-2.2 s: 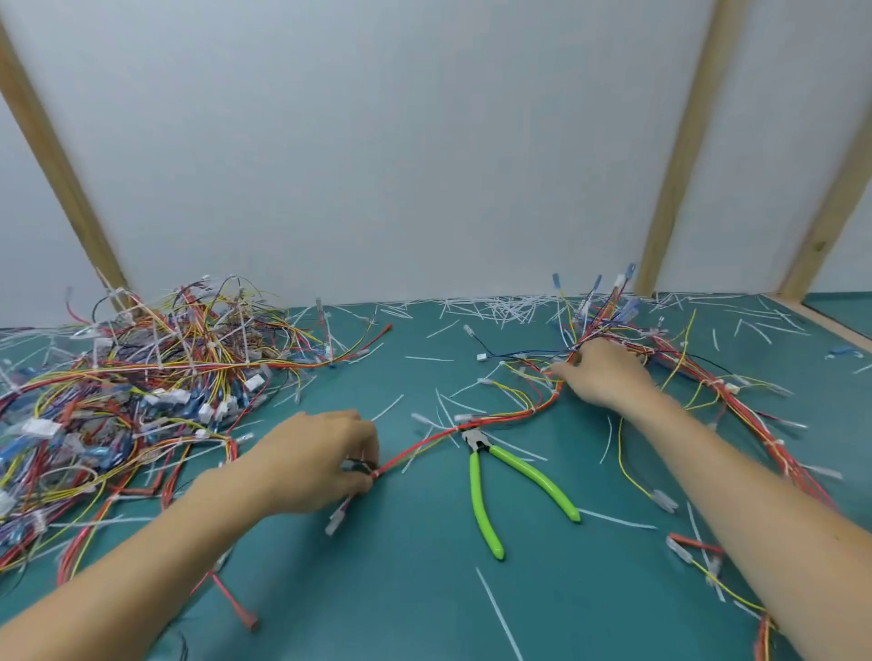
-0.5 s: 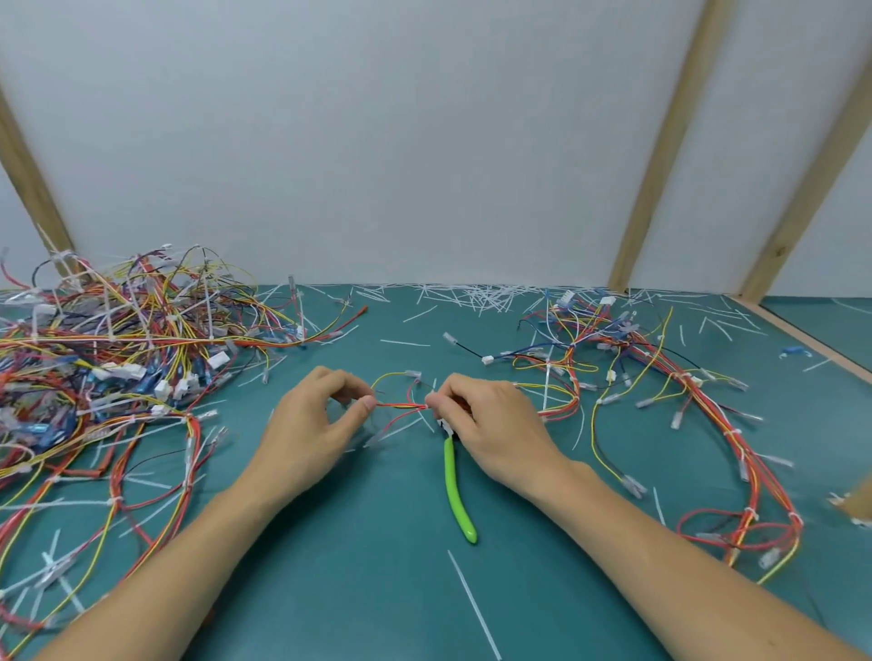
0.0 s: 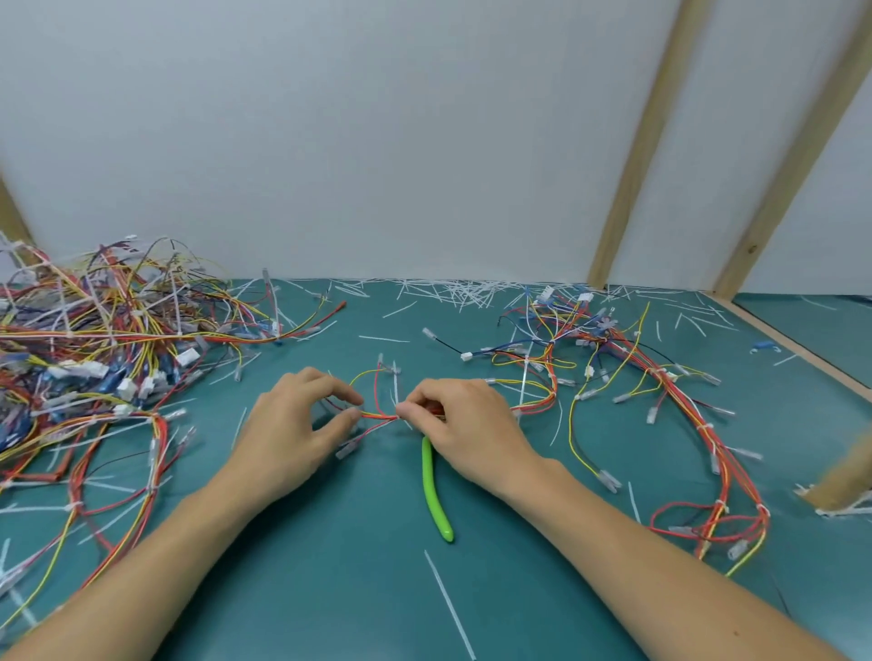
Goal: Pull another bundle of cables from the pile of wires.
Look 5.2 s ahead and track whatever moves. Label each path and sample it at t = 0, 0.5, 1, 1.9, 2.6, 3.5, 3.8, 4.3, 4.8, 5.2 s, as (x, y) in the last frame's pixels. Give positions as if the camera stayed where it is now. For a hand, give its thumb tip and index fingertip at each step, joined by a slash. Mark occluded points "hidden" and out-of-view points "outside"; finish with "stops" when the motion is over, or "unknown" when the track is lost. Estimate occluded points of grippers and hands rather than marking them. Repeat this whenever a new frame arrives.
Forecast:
red and yellow wire harness: (409, 416) (400, 413) (402, 415) (395, 412) (401, 402) (424, 388) (424, 390) (410, 394) (422, 355) (320, 280)
left hand: (357, 412)/(362, 405) (372, 412)/(368, 416) (376, 418)/(364, 417) (389, 422)/(385, 402) (360, 401)/(375, 393) (331, 389)/(349, 390) (326, 396)/(351, 389) (338, 398)/(348, 384) (343, 376)/(351, 386) (207, 305)/(233, 305)
right hand: (398, 402)/(406, 415) (394, 408)/(396, 413) (392, 412)/(393, 415) (385, 412)/(383, 410) (402, 413)/(379, 393) (429, 392)/(430, 366) (425, 392)/(434, 391) (417, 389)/(419, 393) (433, 363)/(430, 336) (560, 342)/(565, 342)

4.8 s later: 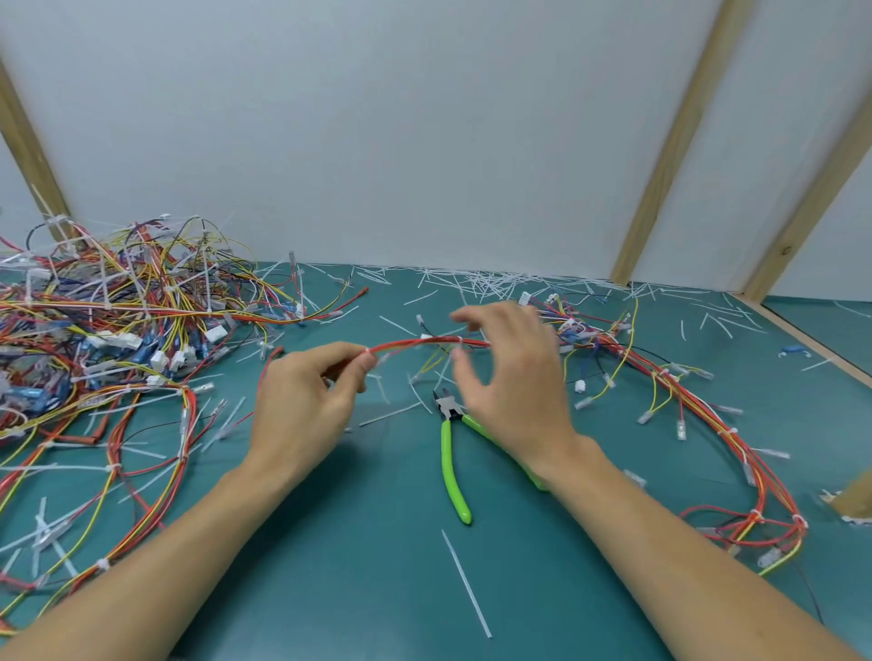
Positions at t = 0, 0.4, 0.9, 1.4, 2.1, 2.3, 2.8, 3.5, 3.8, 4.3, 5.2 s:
red and yellow wire harness: (447, 341) (350, 262) (434, 341) (432, 326) (461, 363) (461, 364) (434, 367) (427, 366) (432, 374) (489, 342) (400, 386)
thick bunch of red and yellow harnesses: (702, 405) (698, 393) (724, 374) stops
left hand: (368, 358)/(376, 368) (242, 281)/(266, 283) (341, 346)/(357, 342) (352, 344)/(353, 348) (393, 402)/(396, 396) (389, 377)/(381, 382) (407, 384)/(414, 383) (413, 389)/(406, 386) (417, 393)/(412, 389) (382, 363)/(399, 350) (392, 350)/(391, 366)
right hand: (457, 349)/(456, 322) (583, 336)/(588, 337) (497, 279)/(488, 326) (438, 326)/(426, 309) (486, 324)/(452, 347) (473, 329)/(442, 351) (426, 358)/(399, 352) (418, 353)/(401, 350) (455, 326)/(430, 346) (530, 300)/(514, 319) (396, 399)/(424, 409)

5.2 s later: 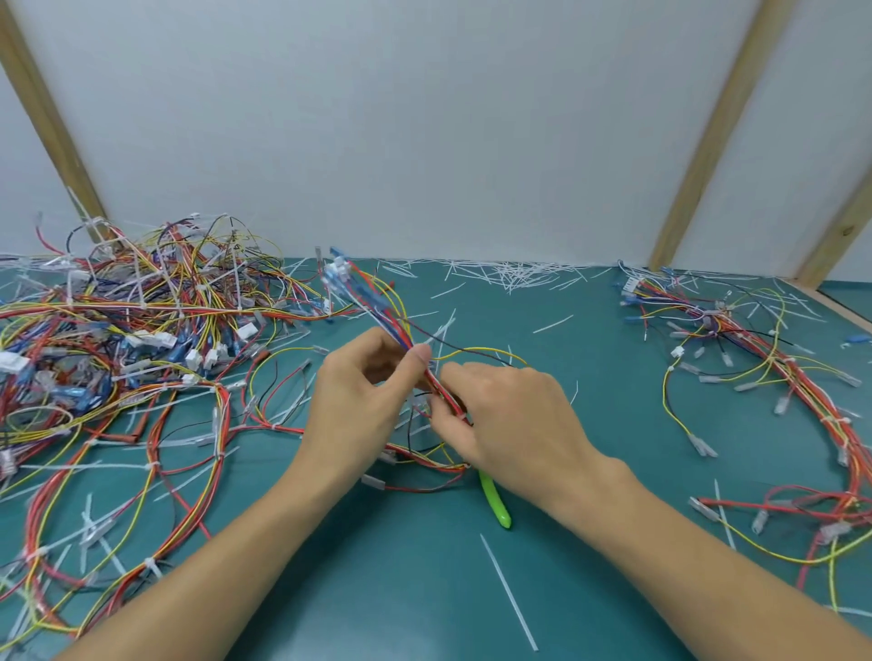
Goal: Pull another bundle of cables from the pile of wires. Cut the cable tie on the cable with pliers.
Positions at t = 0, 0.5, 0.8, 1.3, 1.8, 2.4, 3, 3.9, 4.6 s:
green-handled cutting pliers: (490, 488) (490, 488) (490, 488) (508, 389) (561, 324) (547, 294) (488, 340) (529, 345) (721, 239)
red and yellow wire harness: (433, 384) (385, 360) (392, 361) (394, 366) (408, 371) (438, 379) (460, 397) (496, 409) (620, 320)
left hand: (424, 347)/(423, 364) (349, 318)/(359, 312) (356, 322)/(365, 317) (366, 326)/(377, 326) (376, 325)/(390, 327) (430, 358)/(426, 384) (447, 377)/(452, 393) (414, 372)/(433, 373) (414, 374)/(425, 355)
right hand: (429, 398)/(458, 408) (522, 377)/(553, 395) (509, 421)/(534, 417) (520, 374)/(540, 374) (576, 342)/(558, 344) (577, 274)/(494, 315) (452, 363)/(459, 372) (485, 365)/(496, 362) (673, 227)/(697, 233)

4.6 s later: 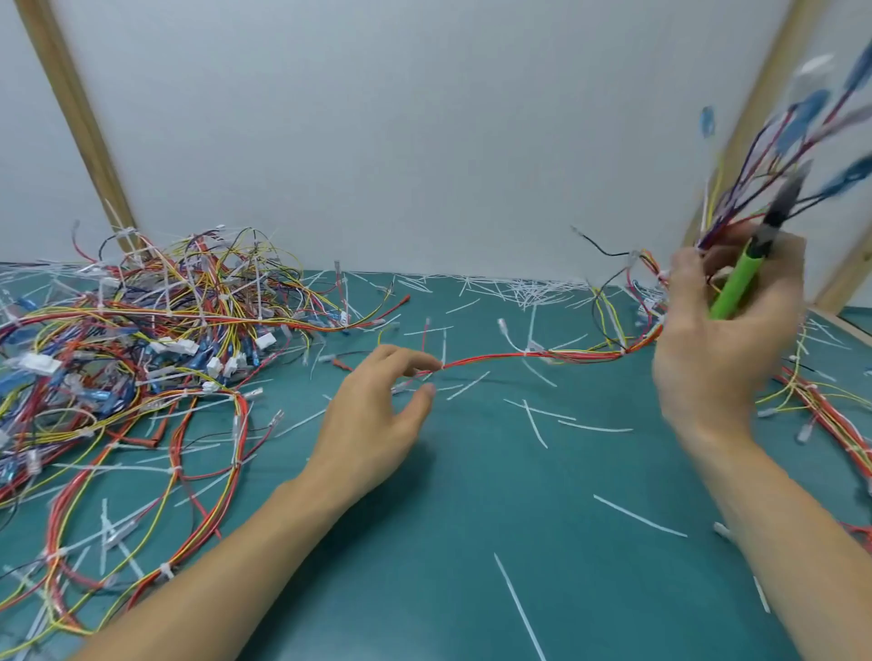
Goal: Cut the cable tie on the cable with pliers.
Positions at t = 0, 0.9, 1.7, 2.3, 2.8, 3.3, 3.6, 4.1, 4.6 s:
green-handled cutting pliers: (748, 264) (545, 330) (507, 358) (506, 375) (503, 378) (504, 383) (502, 382) (506, 382) (499, 386)
red and yellow wire harness: (640, 341) (452, 393) (453, 385) (444, 377) stops
left hand: (430, 388)/(442, 370) (446, 380)/(458, 376) (450, 382)/(454, 381) (433, 366)/(426, 369) (436, 374)/(430, 372) (434, 373)/(428, 375) (433, 371)/(428, 373) (436, 375)/(430, 375) (440, 379)/(440, 378)
right hand: (695, 251)/(720, 257) (503, 350)/(506, 346) (470, 370)/(473, 380) (488, 380)/(521, 374) (480, 387)/(514, 376) (481, 394)/(515, 384) (478, 391)/(512, 383) (484, 388)/(513, 381) (481, 393)/(507, 384)

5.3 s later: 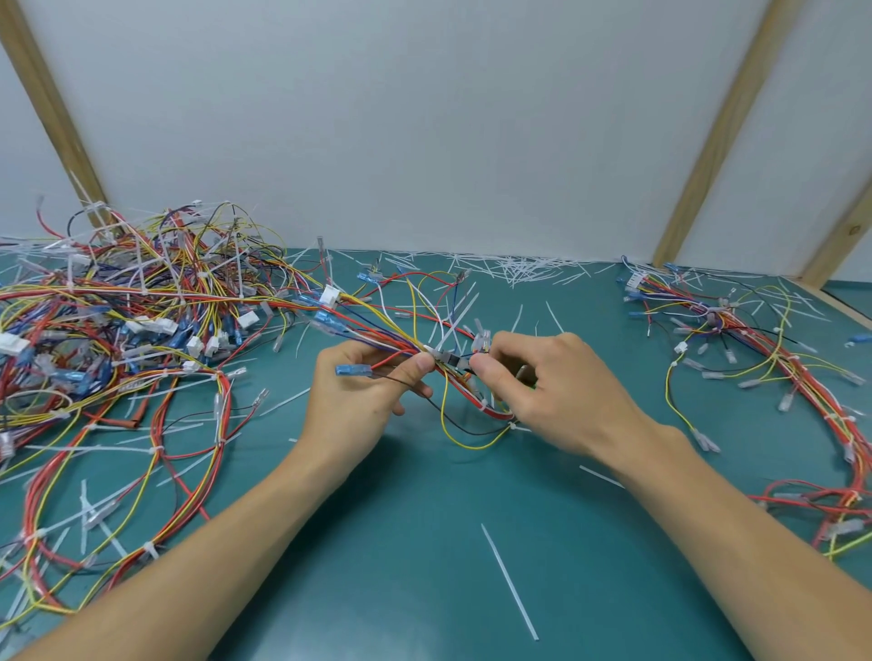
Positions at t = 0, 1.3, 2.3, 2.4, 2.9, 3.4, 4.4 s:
green-handled cutting pliers: (474, 365) (477, 370) (512, 325) (502, 334) (511, 329) (499, 338) (525, 319)
red and yellow wire harness: (436, 361) (441, 364) (445, 365) (446, 365) (446, 362) (431, 359) (459, 359)
left hand: (427, 356)/(426, 358) (430, 357)/(430, 358) (429, 361)/(432, 349) (429, 361)/(435, 351) (426, 352)/(430, 346) (406, 340)/(413, 330) (466, 405)/(468, 387)
right hand: (476, 354)/(508, 386) (471, 360)/(504, 392) (487, 337)/(491, 354) (478, 347)/(475, 359) (489, 344)/(485, 350) (480, 353)/(471, 337) (478, 338)/(495, 312)

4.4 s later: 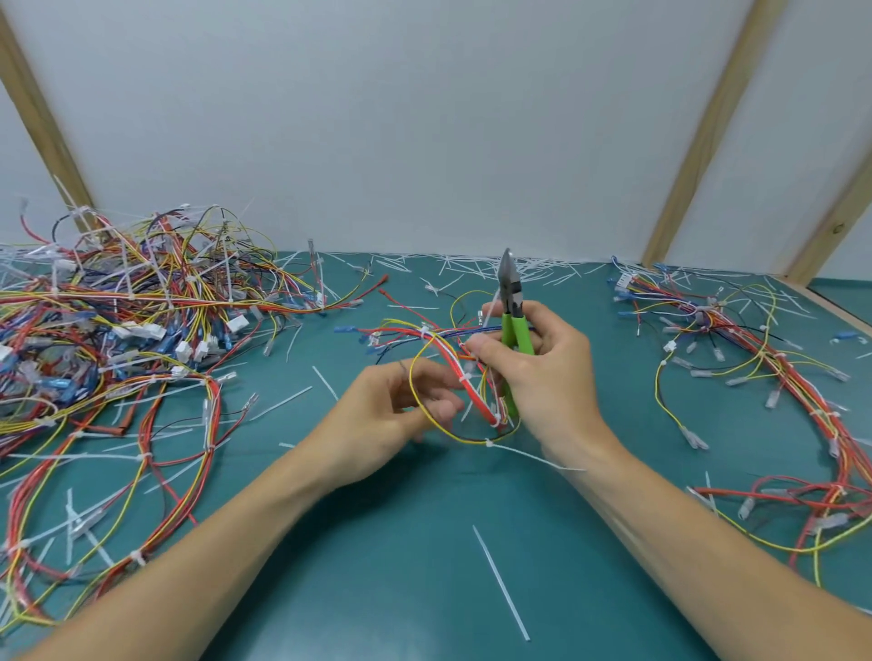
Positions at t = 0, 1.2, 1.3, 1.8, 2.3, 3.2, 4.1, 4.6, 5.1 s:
green-handled cutting pliers: (515, 320) (556, 299) (528, 292) (473, 356) (469, 358) (465, 366) (453, 361) (475, 318) (457, 364)
red and yellow wire harness: (450, 361) (398, 361) (384, 359) (381, 361) (381, 360) (390, 365) (392, 366) (390, 362) (384, 364)
left hand: (457, 407)/(459, 389) (423, 352)/(420, 358) (409, 337)/(407, 350) (402, 346)/(399, 350) (405, 346)/(400, 347) (414, 357)/(411, 359) (419, 357)/(416, 361) (412, 352)/(409, 355) (406, 340)/(403, 347)
right hand: (469, 340)/(485, 314) (524, 292)/(535, 301) (509, 291)/(518, 307) (444, 362)/(475, 355) (442, 365)/(474, 358) (445, 358)/(485, 387) (457, 347)/(490, 389) (486, 314)/(496, 369) (430, 380)/(452, 400)

